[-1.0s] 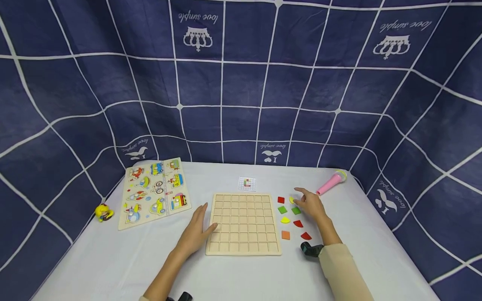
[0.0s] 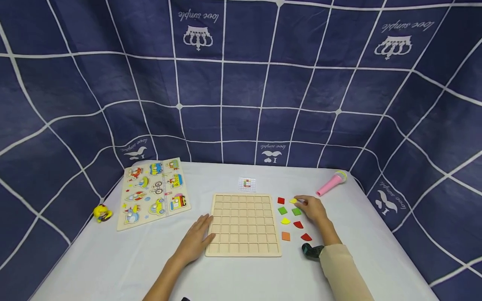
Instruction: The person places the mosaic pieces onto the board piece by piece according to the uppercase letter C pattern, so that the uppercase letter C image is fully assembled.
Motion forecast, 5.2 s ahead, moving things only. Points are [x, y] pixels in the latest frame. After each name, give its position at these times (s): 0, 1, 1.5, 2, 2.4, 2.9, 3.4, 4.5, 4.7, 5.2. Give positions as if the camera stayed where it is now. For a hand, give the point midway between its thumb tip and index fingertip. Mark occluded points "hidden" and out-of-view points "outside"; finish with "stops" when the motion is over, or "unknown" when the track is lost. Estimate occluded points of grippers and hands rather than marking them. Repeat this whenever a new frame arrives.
yellow quarter-circle tile: [293, 201] [292, 198] [292, 199] [291, 198] [266, 195] [268, 208] stops
right hand: [294, 203] [291, 202] [289, 202] [290, 202] [267, 198] [263, 202] [267, 209] [269, 208] [270, 209] [273, 212]

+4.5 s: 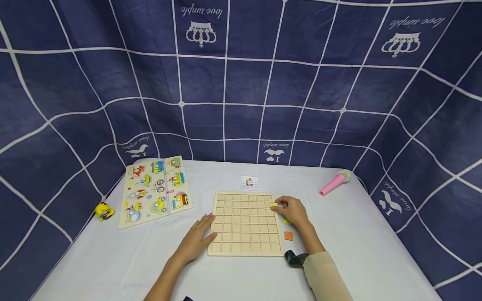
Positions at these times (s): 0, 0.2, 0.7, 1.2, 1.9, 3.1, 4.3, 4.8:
yellow quarter-circle tile: [274, 204] [274, 205] [273, 206] [274, 205] [261, 200] [253, 205] stops
red square tile: [282, 201] [282, 201] [282, 201] hidden hidden hidden [280, 195] [257, 191]
right hand: [272, 208] [273, 209] [275, 212] [270, 208] [257, 203] [262, 201] [279, 198] [256, 194]

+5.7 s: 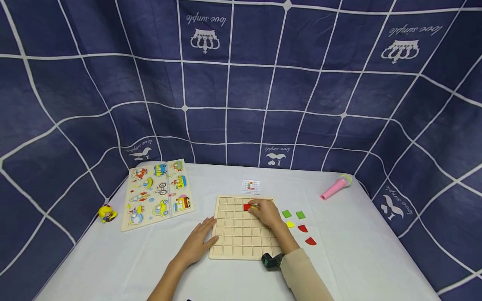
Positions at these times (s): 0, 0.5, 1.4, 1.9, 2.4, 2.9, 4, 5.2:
yellow quarter-circle tile: [291, 224] [291, 224] [289, 223] [288, 222] [289, 225] [288, 224] [253, 202] [240, 207]
right hand: [245, 209] [247, 207] [288, 225] [286, 226] [291, 230] [286, 227] [251, 204] [242, 208]

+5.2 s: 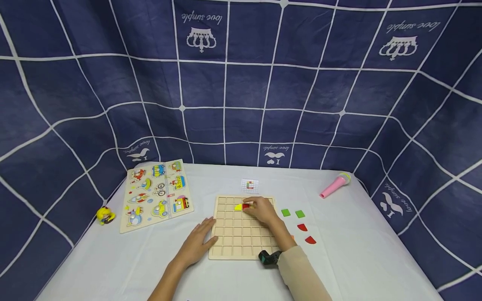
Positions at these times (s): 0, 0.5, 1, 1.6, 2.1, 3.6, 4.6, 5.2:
green square tile: [285, 212] [286, 212] [286, 212] [284, 209] [260, 201] [238, 214] stops
right hand: [241, 208] [268, 207] [286, 213] [283, 212] [259, 205] [239, 215] [296, 213] [303, 217]

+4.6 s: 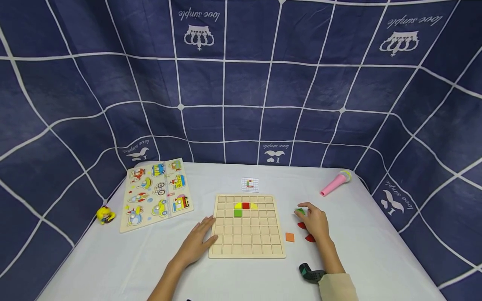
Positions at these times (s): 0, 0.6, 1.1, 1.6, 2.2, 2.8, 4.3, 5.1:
green square tile: [300, 212] [301, 211] [298, 208] [271, 207] [244, 219] [238, 220] stops
right hand: [296, 211] [303, 215] [299, 212] [271, 211] [242, 221] [236, 223] [299, 225] [302, 227]

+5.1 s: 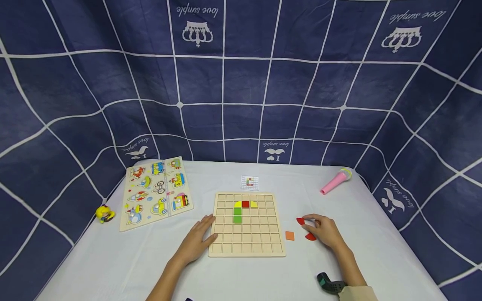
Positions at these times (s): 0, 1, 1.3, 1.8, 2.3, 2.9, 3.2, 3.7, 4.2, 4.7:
red quarter-circle tile: [300, 221] [252, 221] [240, 224] [237, 228] stops
orange square tile: [290, 236] [290, 236] [290, 236] [290, 236] [290, 236] [290, 236] [290, 236] [290, 236] [289, 235] [285, 227]
right hand: [302, 226] [251, 225] [238, 228] [235, 231] [235, 231] [256, 229] [274, 230] [292, 240] [292, 240] [286, 231]

